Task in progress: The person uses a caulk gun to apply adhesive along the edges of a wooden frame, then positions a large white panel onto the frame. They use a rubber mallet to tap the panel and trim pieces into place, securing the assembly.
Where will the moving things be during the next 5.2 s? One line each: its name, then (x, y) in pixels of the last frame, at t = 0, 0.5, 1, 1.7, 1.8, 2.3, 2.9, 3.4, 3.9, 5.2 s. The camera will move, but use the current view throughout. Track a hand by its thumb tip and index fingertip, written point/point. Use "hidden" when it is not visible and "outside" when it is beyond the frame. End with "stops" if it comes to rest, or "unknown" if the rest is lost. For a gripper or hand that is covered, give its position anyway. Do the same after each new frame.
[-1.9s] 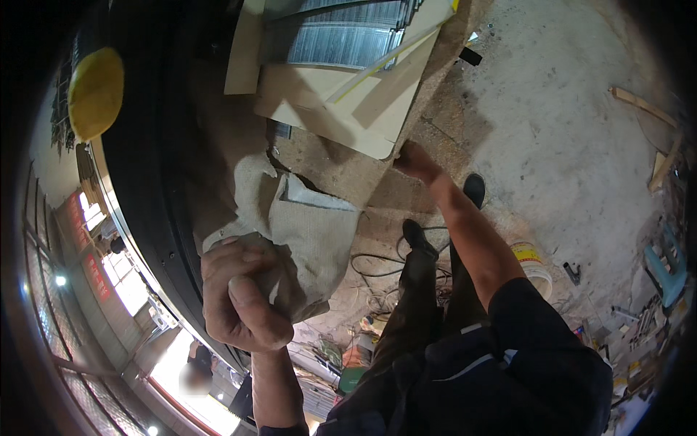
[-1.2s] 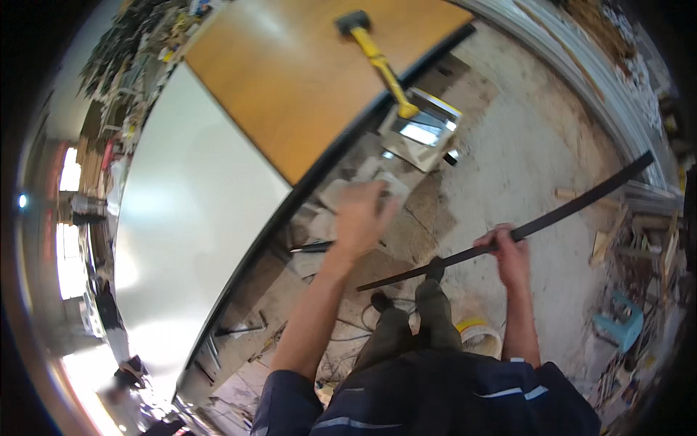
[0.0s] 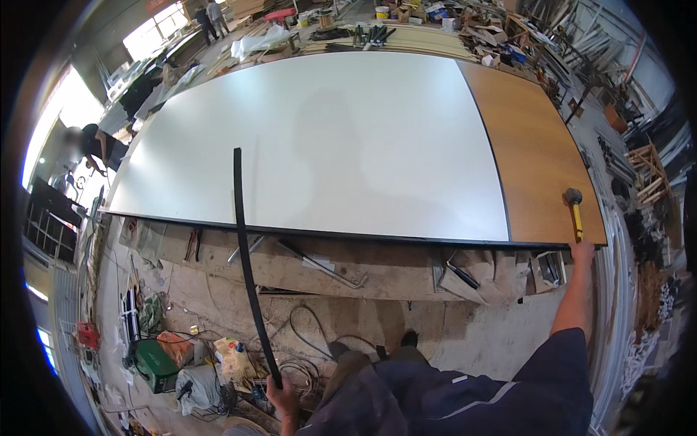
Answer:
long black trim strip: (247, 272) (219, 291) (282, 175) (329, 118) (329, 118) (329, 118) (329, 118) (329, 118) (329, 118) (294, 189)
yellow-handled rubber mallet: (576, 216) (575, 220) (577, 202) (574, 183) (572, 183) (569, 183) (568, 180) (568, 172) (567, 161) (438, 225)
left hand: (281, 373)/(280, 377) (267, 379)/(269, 384) (279, 278)/(268, 274) (482, 135)/(477, 120) (479, 121)/(473, 109) (458, 80)/(456, 65) (469, 98)/(455, 84) (464, 102)/(452, 91) (481, 162)/(472, 141) (268, 272)/(262, 267)
right hand: (572, 242)/(582, 241) (565, 242)/(569, 246) (555, 222)/(555, 224) (557, 240)/(561, 237) (558, 242)/(562, 238) (564, 236)/(570, 240) (567, 232)/(571, 237) (564, 228)/(569, 229) (559, 212)/(562, 208) (454, 260)/(457, 263)

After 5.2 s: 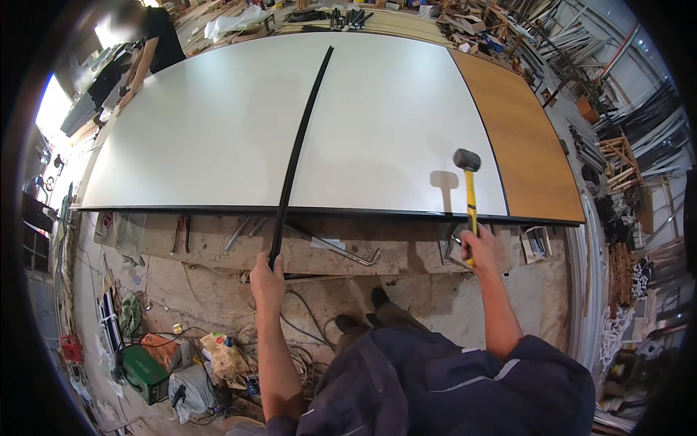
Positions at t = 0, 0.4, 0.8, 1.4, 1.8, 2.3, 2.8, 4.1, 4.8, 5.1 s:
long black trim strip: (292, 169) (296, 174) (287, 146) (287, 146) (287, 146) (287, 146) (287, 146) (308, 151) (169, 270) (153, 293)
yellow-handled rubber mallet: (470, 199) (464, 153) (467, 107) (468, 99) (467, 96) (467, 97) (475, 105) (437, 149) (201, 193) (152, 205)
left hand: (279, 257)/(270, 253) (287, 275)/(276, 269) (355, 210)/(348, 196) (357, 203)/(355, 189) (357, 200)/(351, 189) (353, 204)/(349, 190) (356, 200)/(352, 188) (291, 237)/(281, 237) (218, 379)/(227, 381) (209, 381)/(219, 382)
right hand: (463, 233)/(465, 236) (461, 173)/(462, 174) (471, 120)/(468, 117) (467, 111)/(468, 107) (465, 110)/(466, 108) (466, 109)/(466, 108) (477, 121)/(476, 117) (434, 163)/(435, 170) (221, 211)/(222, 209) (172, 221)/(174, 209)

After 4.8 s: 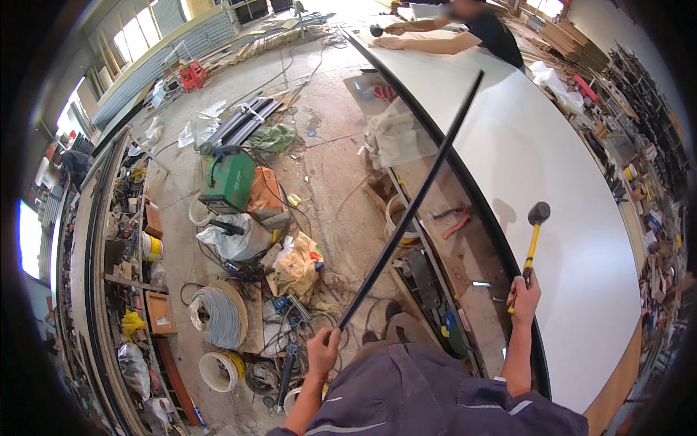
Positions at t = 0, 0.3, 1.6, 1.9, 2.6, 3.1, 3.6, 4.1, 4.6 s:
long black trim strip: (408, 216) (360, 194) (278, 101) (273, 90) (244, 78) (278, 41) (334, 39) (362, 46) (375, 53)
yellow-handled rubber mallet: (530, 254) (485, 188) (444, 104) (447, 98) stops
left hand: (337, 331)/(336, 335) (318, 312)/(321, 321) (248, 142)/(250, 152) (211, 130)/(209, 140) (173, 87)/(169, 97) (233, 22)/(228, 22) (334, 32)/(337, 36) (357, 39)/(356, 44) (369, 45)/(367, 50)
right hand: (518, 276)/(517, 274) (479, 216)/(483, 207) (422, 101)/(426, 101) (299, 61)/(299, 58) (308, 80)/(309, 85) (322, 66)/(323, 68) (329, 52)/(335, 54) (336, 59)/(344, 63) (336, 68)/(344, 71)

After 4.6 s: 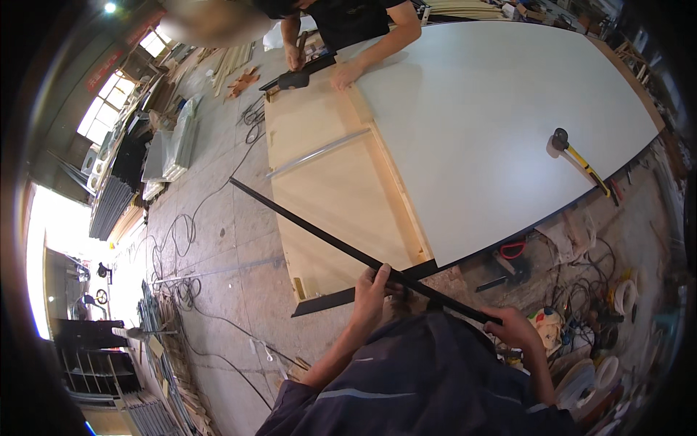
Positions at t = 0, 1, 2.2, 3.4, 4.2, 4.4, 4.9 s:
long black trim strip: (354, 253) (380, 202) (374, 147) (386, 149) (389, 167) stops
left hand: (385, 266)/(390, 270) (405, 235)/(408, 242) (388, 166)/(391, 172) (390, 152)/(378, 142) (389, 154)/(372, 141) (387, 152)/(370, 137) (410, 189)/(384, 172)
right hand: (486, 328)/(481, 314) (458, 335)/(462, 326) (422, 268)/(432, 255) (422, 279)/(428, 262) (429, 279)/(435, 273) stops

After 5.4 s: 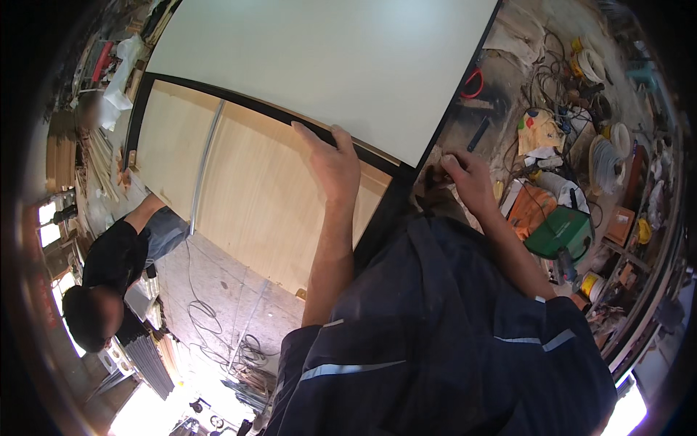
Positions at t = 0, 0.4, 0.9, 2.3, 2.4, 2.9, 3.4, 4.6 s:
left hand: (336, 128)/(291, 126) (324, 139)/(285, 138) (326, 133)/(289, 132) (326, 133)/(289, 134) (329, 134)/(290, 137) (331, 140)/(289, 141) (325, 142)/(286, 141) (372, 168)/(313, 132)
right hand: (444, 157)/(437, 161) (415, 162)/(411, 175) (413, 163)/(406, 174) (402, 178)/(402, 178) (403, 179)/(402, 178) (408, 168)/(404, 176) (411, 170)/(408, 182) (496, 35)/(494, 27)

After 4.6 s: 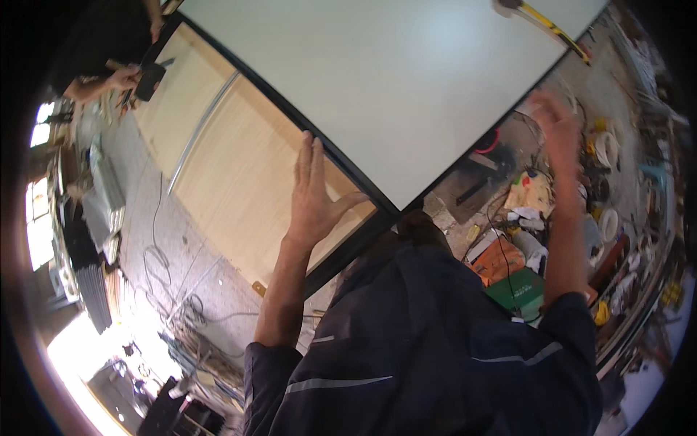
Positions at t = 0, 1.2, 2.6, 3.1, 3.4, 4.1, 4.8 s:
long black trim strip: (289, 110) (288, 111) (234, 63) (259, 73) (253, 73) (256, 77) (276, 100)
yellow-handled rubber mallet: (547, 23) (524, 190) (216, 80) (231, 102) (230, 106) (355, 217) (441, 293)
left hand: (360, 192)/(315, 138) (347, 163)/(333, 136) (347, 147)/(310, 106) (341, 145)/(325, 112) (342, 148)/(329, 115) (349, 146)/(310, 95) (351, 148)/(308, 103)
right hand: (531, 105)/(533, 96) (513, 219)/(523, 199) (232, 87)/(232, 71) (254, 109)/(250, 83) (256, 118)/(255, 89) (384, 262)/(395, 223) (430, 311)/(454, 286)

